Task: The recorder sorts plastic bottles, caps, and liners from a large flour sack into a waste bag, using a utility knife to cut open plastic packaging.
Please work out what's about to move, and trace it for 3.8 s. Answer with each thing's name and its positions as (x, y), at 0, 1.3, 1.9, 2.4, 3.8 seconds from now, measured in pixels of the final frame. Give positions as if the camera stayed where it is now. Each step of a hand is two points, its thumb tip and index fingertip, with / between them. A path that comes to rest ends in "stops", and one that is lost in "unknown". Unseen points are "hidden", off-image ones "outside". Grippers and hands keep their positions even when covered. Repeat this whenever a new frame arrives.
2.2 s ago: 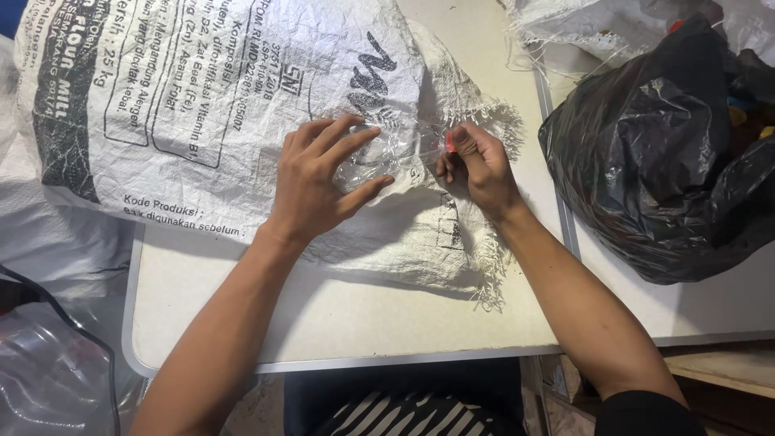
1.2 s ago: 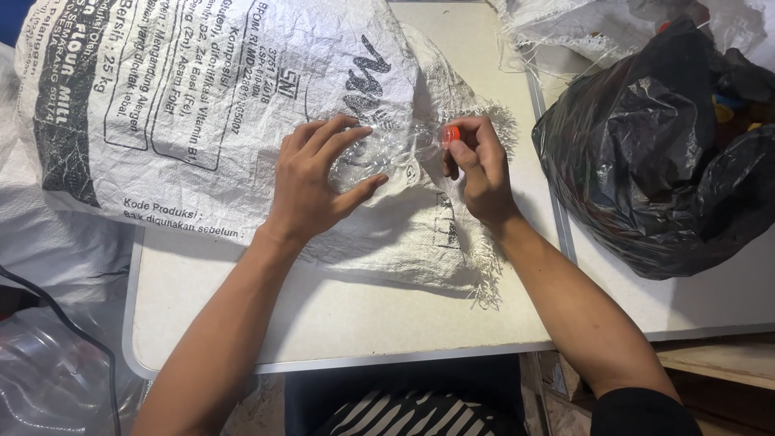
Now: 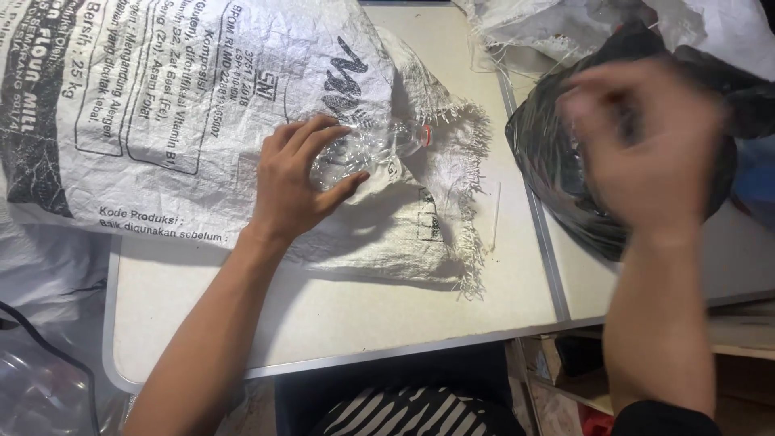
clear plastic bottle: (357, 147) (430, 97) (423, 144) (394, 154) hidden
left hand: (366, 177)/(346, 132) (365, 192)/(360, 175) (324, 166)/(317, 160) (351, 179)/(341, 177) (370, 195)/(364, 180)
right hand: (584, 100)/(594, 83) (514, 103)/(509, 91) (476, 111)/(472, 117) (418, 160)/(405, 132) (384, 182)/(381, 140)

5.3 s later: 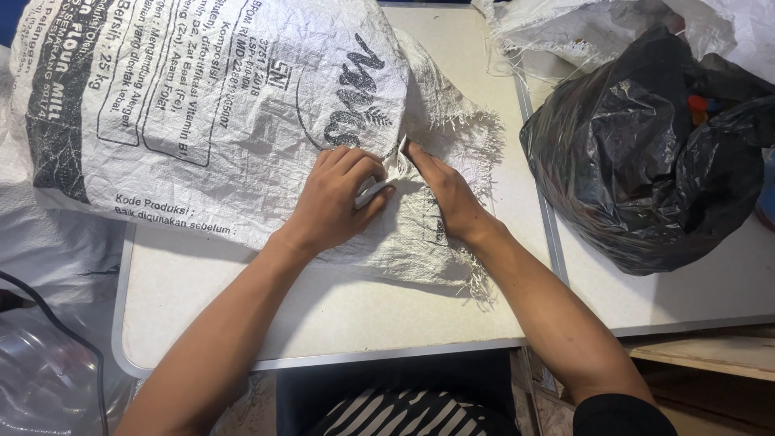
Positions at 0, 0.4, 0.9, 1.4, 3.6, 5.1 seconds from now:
white printed flour sack: (242, 124) (241, 123) (242, 123) (241, 123) (233, 79) (242, 77)
left hand: (388, 193)/(379, 179) (390, 193)/(380, 178) (388, 194)/(380, 178) (387, 195)/(378, 178) (386, 176)/(376, 154) (388, 182)/(379, 163)
right hand: (397, 189)/(399, 142) (398, 188)/(403, 141) (413, 172)/(415, 132) (416, 178)/(413, 156) (684, 61)/(703, 39) unknown

